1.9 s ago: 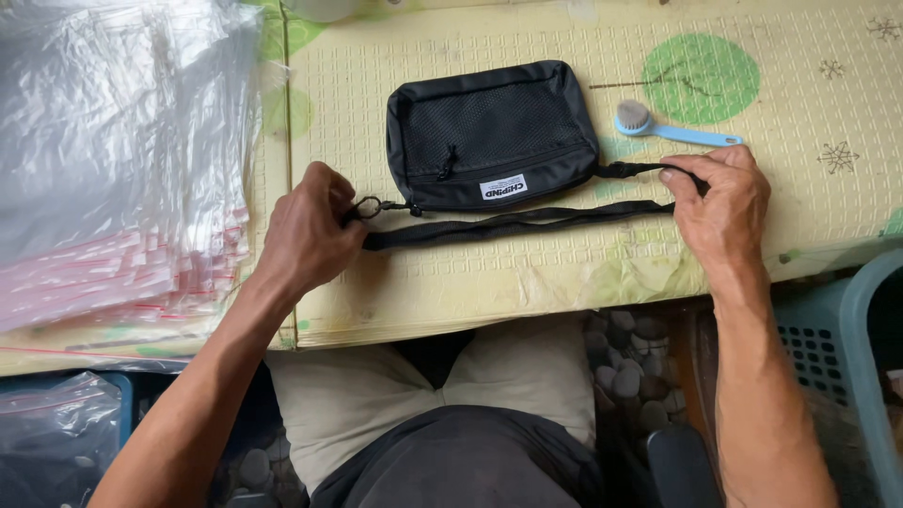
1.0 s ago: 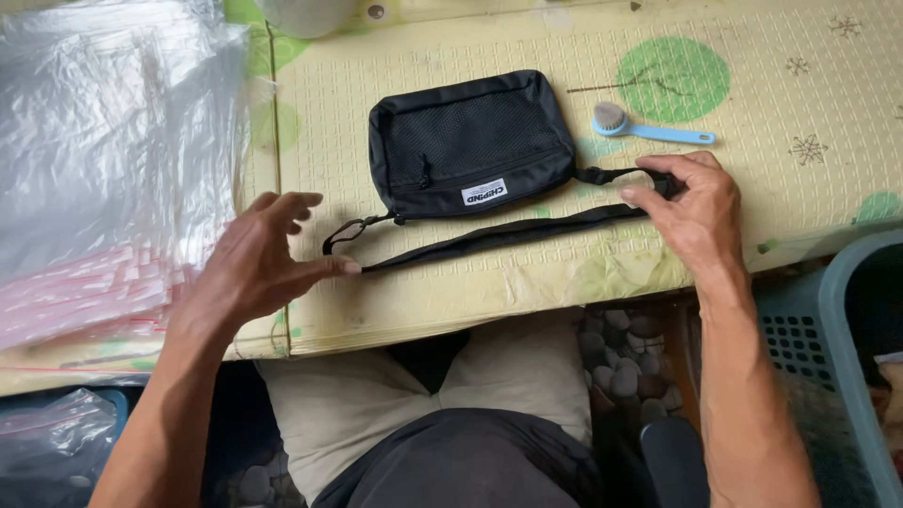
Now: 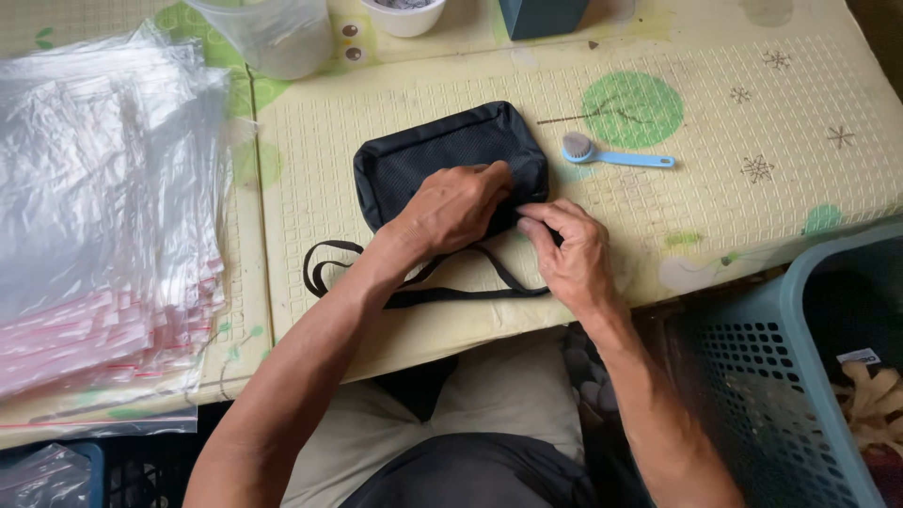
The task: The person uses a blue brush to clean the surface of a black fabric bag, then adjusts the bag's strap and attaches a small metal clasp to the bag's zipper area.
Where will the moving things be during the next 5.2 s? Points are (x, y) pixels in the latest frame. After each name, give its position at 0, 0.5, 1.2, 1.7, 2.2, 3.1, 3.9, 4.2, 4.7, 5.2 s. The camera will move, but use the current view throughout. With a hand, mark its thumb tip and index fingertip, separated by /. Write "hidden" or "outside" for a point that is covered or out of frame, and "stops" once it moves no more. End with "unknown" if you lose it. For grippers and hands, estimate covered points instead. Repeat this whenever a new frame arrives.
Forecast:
left hand: (502, 191)/(497, 194) (499, 192)/(500, 189) (493, 176)/(497, 170) (501, 184)/(497, 184) (504, 182)/(492, 184) (488, 199)/(486, 186) (497, 184)/(500, 164) (482, 165)/(509, 146) stops
right hand: (520, 218)/(514, 214) (523, 217)/(516, 198) (508, 187)/(519, 180) (527, 155)/(546, 140) (504, 229)/(523, 217) (519, 178)/(542, 141) (528, 165)/(531, 134) (479, 226)/(532, 196) (492, 217)/(517, 202) (528, 194)/(537, 189)

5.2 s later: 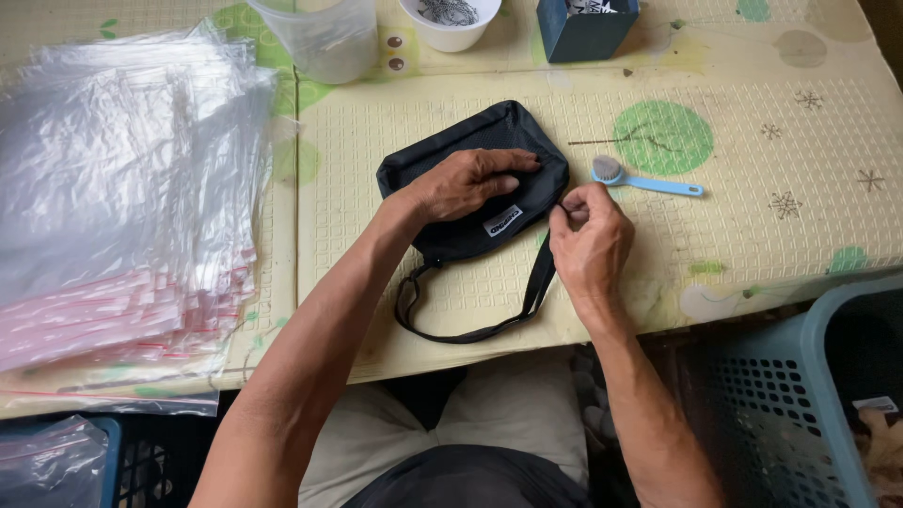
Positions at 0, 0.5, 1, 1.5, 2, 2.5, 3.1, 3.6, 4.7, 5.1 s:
left hand: (517, 182)/(540, 166) (520, 210)/(537, 166) (517, 208)/(532, 173) (520, 203)/(527, 192) (532, 197)/(535, 189) (531, 203)/(534, 193) (531, 202)/(534, 190) (532, 208)/(531, 198) (533, 212)/(537, 200) (487, 270)/(516, 219)
right hand: (559, 210)/(568, 206) (552, 189)/(571, 168) (555, 219)/(559, 208) (549, 193)/(557, 191) (545, 176)/(565, 141) (553, 190)/(564, 189) (557, 179)/(571, 145) (556, 185)/(566, 187) (577, 183)/(589, 187) (574, 186)/(582, 189)

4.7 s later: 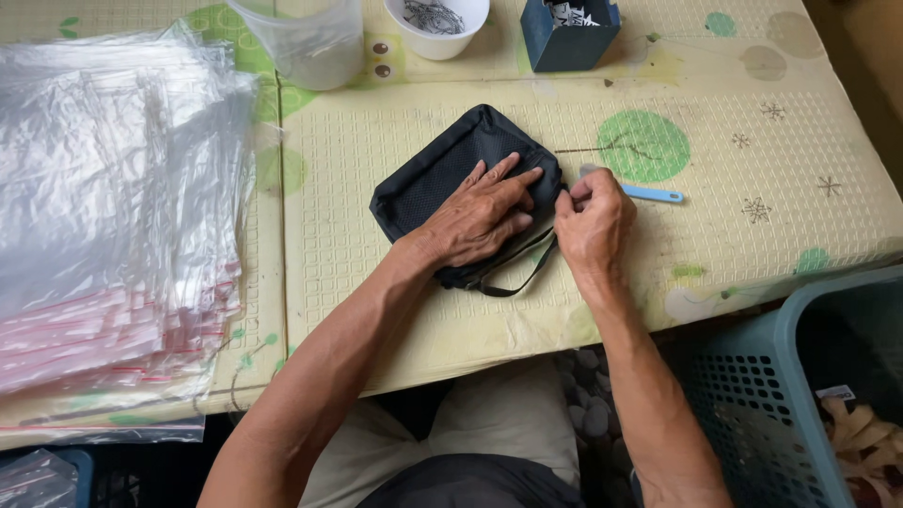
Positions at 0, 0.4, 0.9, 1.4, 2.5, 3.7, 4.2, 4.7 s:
left hand: (530, 221)/(532, 209) (484, 279)/(510, 227) (480, 282)/(504, 235) (472, 289)/(501, 234) (480, 237)/(488, 241) (539, 212)/(534, 196) (538, 208)/(546, 198) (533, 197)/(538, 189)
right hand: (568, 191)/(580, 195) (565, 194)/(573, 197) (563, 191)/(579, 166) (556, 176)/(546, 154) (465, 283)/(473, 275) (562, 199)/(554, 187) (546, 182)/(546, 138) (547, 202)/(572, 152)

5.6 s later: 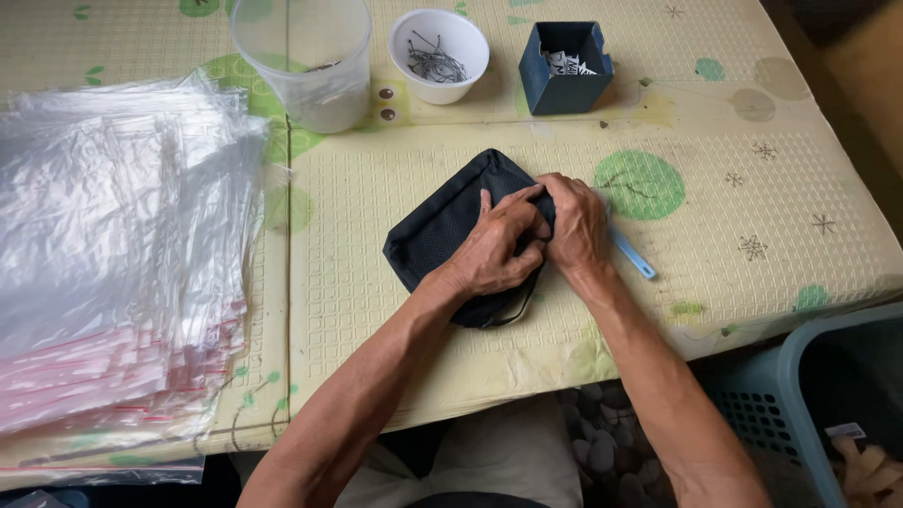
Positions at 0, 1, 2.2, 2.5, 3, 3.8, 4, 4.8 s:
small blue brush: (624, 246) (603, 218) (611, 232) stops
left hand: (540, 251)/(544, 240) (539, 251)/(542, 243) (539, 249)/(556, 226) (538, 250)/(558, 225) (538, 251)/(557, 225) (536, 250)/(557, 224) (536, 250)/(556, 225) (535, 273)/(531, 252)
right hand: (539, 230)/(533, 180) (560, 237)/(562, 235) (553, 263)/(578, 255) (562, 240)/(562, 243) (532, 273)/(549, 268) (525, 285)/(541, 270) (538, 272)/(543, 273) (559, 264)/(575, 256)

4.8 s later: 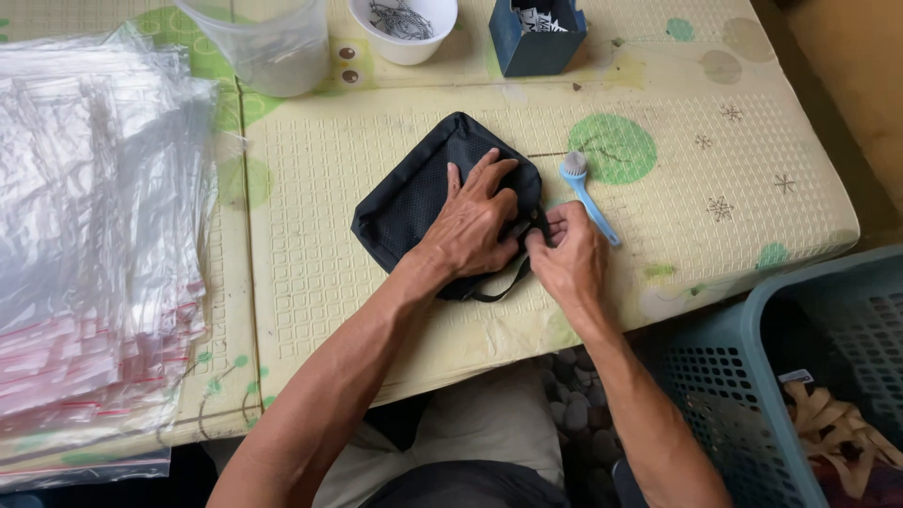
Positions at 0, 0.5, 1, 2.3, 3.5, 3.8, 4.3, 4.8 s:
right hand: (535, 231)/(551, 222) (546, 211)/(540, 206) (539, 211)/(545, 203) (526, 201)/(539, 171) (537, 201)/(539, 199) (525, 183)/(517, 148) (529, 172)/(536, 181) (533, 218)/(544, 191)

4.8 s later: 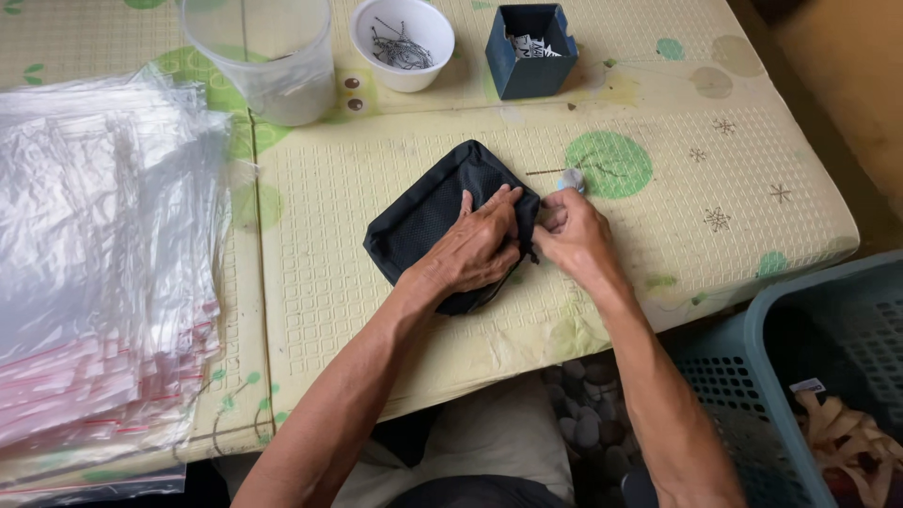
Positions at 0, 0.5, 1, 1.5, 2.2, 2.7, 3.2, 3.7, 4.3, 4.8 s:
black fabric bag with strap: (453, 227) (453, 226) (457, 227) (453, 222) (445, 225) (446, 227) (415, 229) (412, 224) stops
left hand: (514, 252)/(512, 239) (524, 255)/(517, 239) (517, 253)/(511, 243) (512, 250)/(506, 242) (499, 258)/(497, 253) (499, 262)/(494, 258) (490, 277)/(485, 234) (483, 258)/(471, 247) (473, 262)/(465, 258) (464, 261)/(451, 257)
right hand: (534, 233)/(544, 208) (546, 227)/(536, 227) (527, 249)/(536, 243) (513, 259)/(527, 247) (536, 238)/(546, 245) (552, 227)/(564, 229) (508, 247)/(503, 254) (504, 247)/(506, 252) (483, 257)/(484, 247) (494, 237)/(497, 243)

